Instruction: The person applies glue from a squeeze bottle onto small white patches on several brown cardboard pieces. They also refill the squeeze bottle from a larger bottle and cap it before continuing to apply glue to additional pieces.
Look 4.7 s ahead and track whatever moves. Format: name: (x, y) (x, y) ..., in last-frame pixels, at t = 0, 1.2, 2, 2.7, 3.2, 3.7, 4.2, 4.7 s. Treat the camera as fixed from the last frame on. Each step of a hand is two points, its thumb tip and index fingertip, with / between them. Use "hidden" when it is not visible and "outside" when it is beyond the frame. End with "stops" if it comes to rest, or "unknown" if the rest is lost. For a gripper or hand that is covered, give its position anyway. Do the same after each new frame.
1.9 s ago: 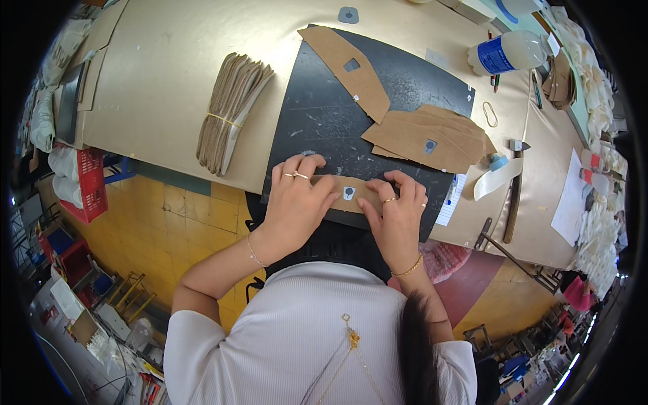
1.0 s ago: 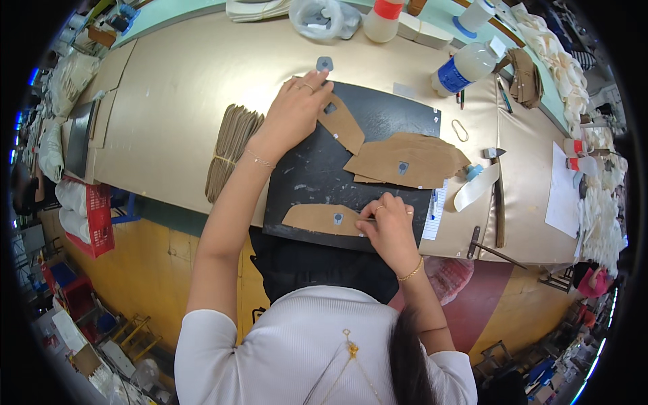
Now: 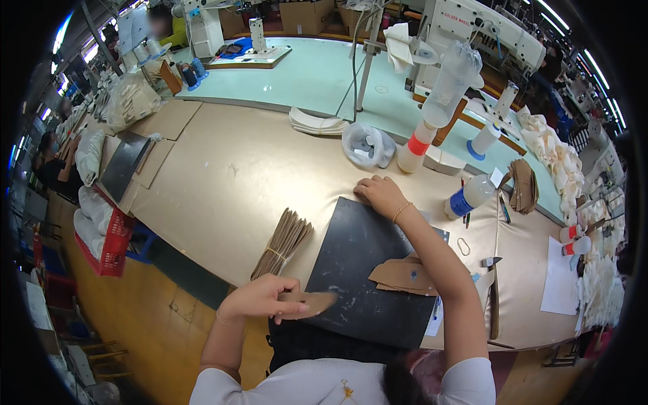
brown cardboard piece with cutout: (302, 303) (359, 347) (357, 339) (360, 310) stops
small gray-white patch: (360, 192) (363, 290) (362, 307) stops
left hand: (307, 307)/(290, 308) (368, 359)/(356, 355) (350, 334)/(355, 328) (350, 313)/(346, 307) (352, 312)/(344, 304) unknown
right hand: (365, 195)/(358, 192) (365, 291)/(363, 280) (368, 342)/(372, 338) (375, 315)/(381, 310) stops

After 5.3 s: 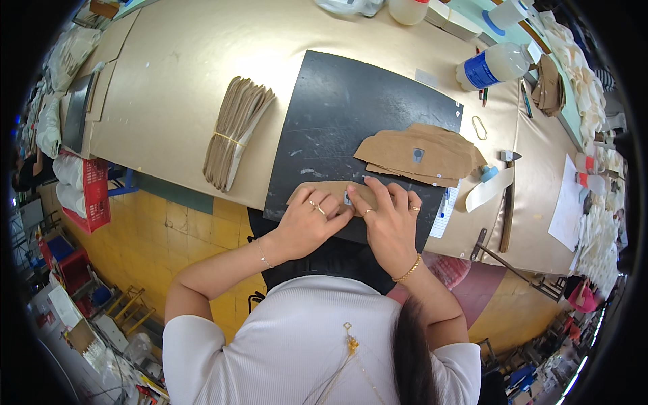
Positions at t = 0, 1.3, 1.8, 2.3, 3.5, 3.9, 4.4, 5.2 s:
brown cardboard piece with cutout: (417, 155) (393, 147) (402, 147) (409, 138) hidden hidden hidden hidden
brown cardboard piece with cutout: (342, 195) (414, 165) (419, 167) (426, 161) hidden hidden hidden hidden
small gray-white patch: (347, 198) (421, 164) (424, 168) (430, 160) hidden hidden hidden hidden
loose stack of brown cardboard pieces: (420, 155) (407, 150) (410, 153) (427, 145) (354, 125) (359, 120) stops
rubber-banded bundle of cardboard pieces: (237, 132) (237, 132) (237, 132) (169, 123) (159, 140) stops
left hand: (334, 214)/(349, 208) (416, 232)/(421, 199) (266, 142)/(238, 102) (180, 139)/(152, 119) (368, 108)/(353, 85) (314, 132)/(291, 94) (314, 124)/(287, 89) (336, 113)/(328, 72)
right hand: (368, 213)/(353, 191) (433, 161)/(442, 127) (436, 172)/(447, 144) (449, 165)/(460, 134) (492, 83)/(508, 67) (401, 154)/(409, 132) (380, 153)/(381, 144) (408, 128)/(407, 115)

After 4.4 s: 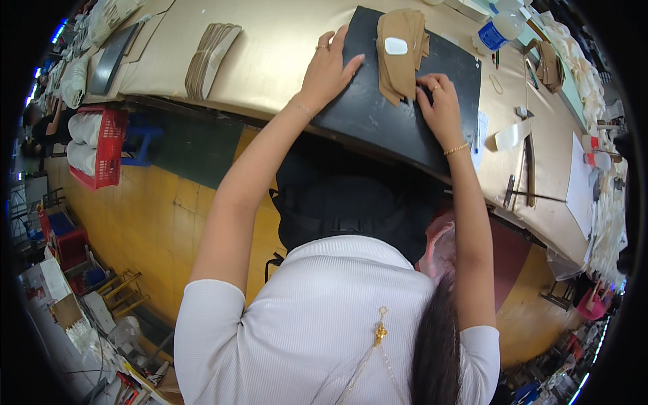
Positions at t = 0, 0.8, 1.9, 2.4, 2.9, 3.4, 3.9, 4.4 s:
left hand: (362, 59)/(343, 27) (379, 58)/(374, 25) (367, 71)/(367, 54) (355, 85)/(356, 73) (353, 92)/(354, 79) (352, 93)/(353, 80) (350, 94)/(352, 80) (348, 89)/(347, 73)
right hand: (418, 90)/(419, 82) (439, 76)/(437, 66) (442, 76)/(441, 70) (430, 96)/(431, 89) (425, 100)/(426, 93) stops

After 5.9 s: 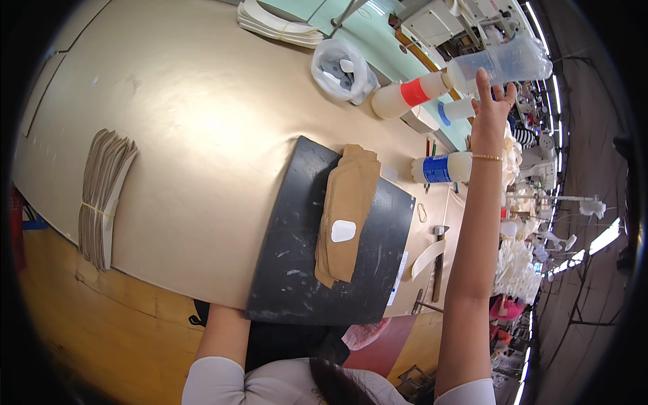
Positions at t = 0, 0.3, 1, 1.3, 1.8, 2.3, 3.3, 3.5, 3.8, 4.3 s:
blue nozzle cap: hidden hidden hidden hidden (220, 320) (213, 229) (247, 207) stops
clear plastic bottle: (499, 66) (497, 61) (500, 58) (501, 64) (505, 66) (500, 75) (499, 86) (501, 84) (498, 84) (494, 86)
glue bottle with red label: (408, 95) (408, 95) (408, 95) (408, 95) (408, 95) (408, 95) (408, 95) (410, 86) (403, 89) (390, 86)
right hand: (477, 72)/(501, 81) (472, 53)/(481, 57) (469, 50)/(471, 55) (470, 55)/(472, 59) (476, 55)/(473, 57) (483, 62)/(470, 62) (490, 71)/(472, 64) (493, 70)/(472, 62) (495, 72)/(468, 59) (490, 72)/(464, 59)

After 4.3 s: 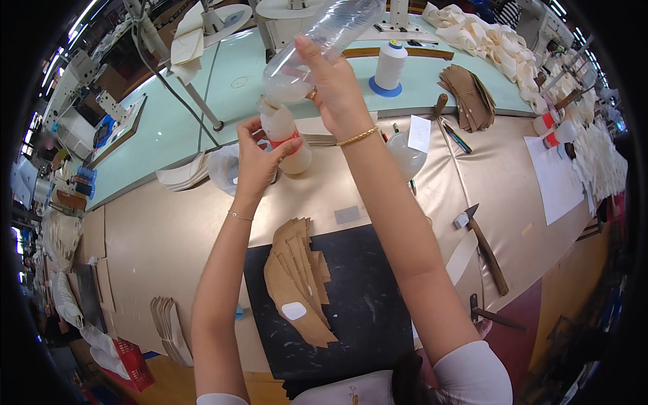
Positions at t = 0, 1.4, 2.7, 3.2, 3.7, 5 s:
clear plastic bottle: (323, 43) (320, 69) (464, 267) (467, 265) (458, 259) (445, 248)
glue bottle with red label: (285, 139) (231, 198) (261, 315) (304, 314) (315, 311) (304, 279)
left hand: (298, 139)/(265, 120) (229, 197)/(212, 165) (295, 331)/(268, 294) (320, 336)/(327, 301) (325, 333)/(344, 297) (305, 298)/(343, 265)
right hand: (302, 37)/(299, 44) (328, 49)/(283, 62) (497, 286)/(435, 224) (499, 279)/(445, 231) (491, 266)/(437, 228) (476, 251)/(421, 224)

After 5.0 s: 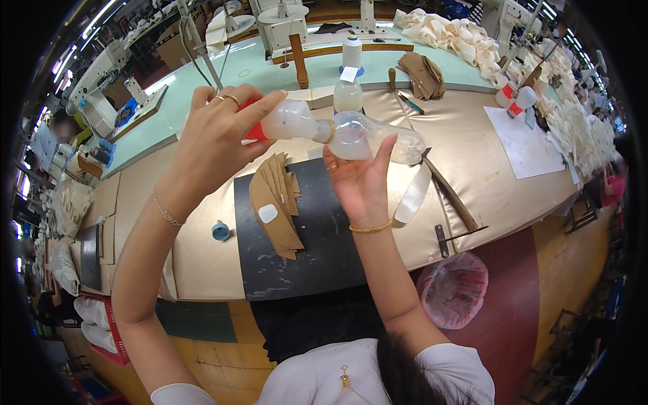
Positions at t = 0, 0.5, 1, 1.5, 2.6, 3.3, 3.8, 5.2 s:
clear plastic bottle: (375, 140) (359, 142) (332, 147) (330, 148) (328, 145) (330, 147) (327, 148) (338, 151)
glue bottle with red label: (265, 120) (261, 113) (263, 109) (263, 102) (264, 96) (266, 97) (267, 98) (272, 100)
left hand: (266, 140)/(281, 95) (260, 130)/(280, 86) (263, 124)/(283, 81) (261, 119)/(282, 76) (261, 111)/(285, 66) unknown
right hand: (398, 137)/(355, 126) (385, 137)/(342, 128) (365, 144)/(323, 139) (361, 148)/(316, 144) (358, 146)/(311, 143) (356, 149)/(306, 147) (352, 152)/(306, 151) (357, 154)/(318, 147)

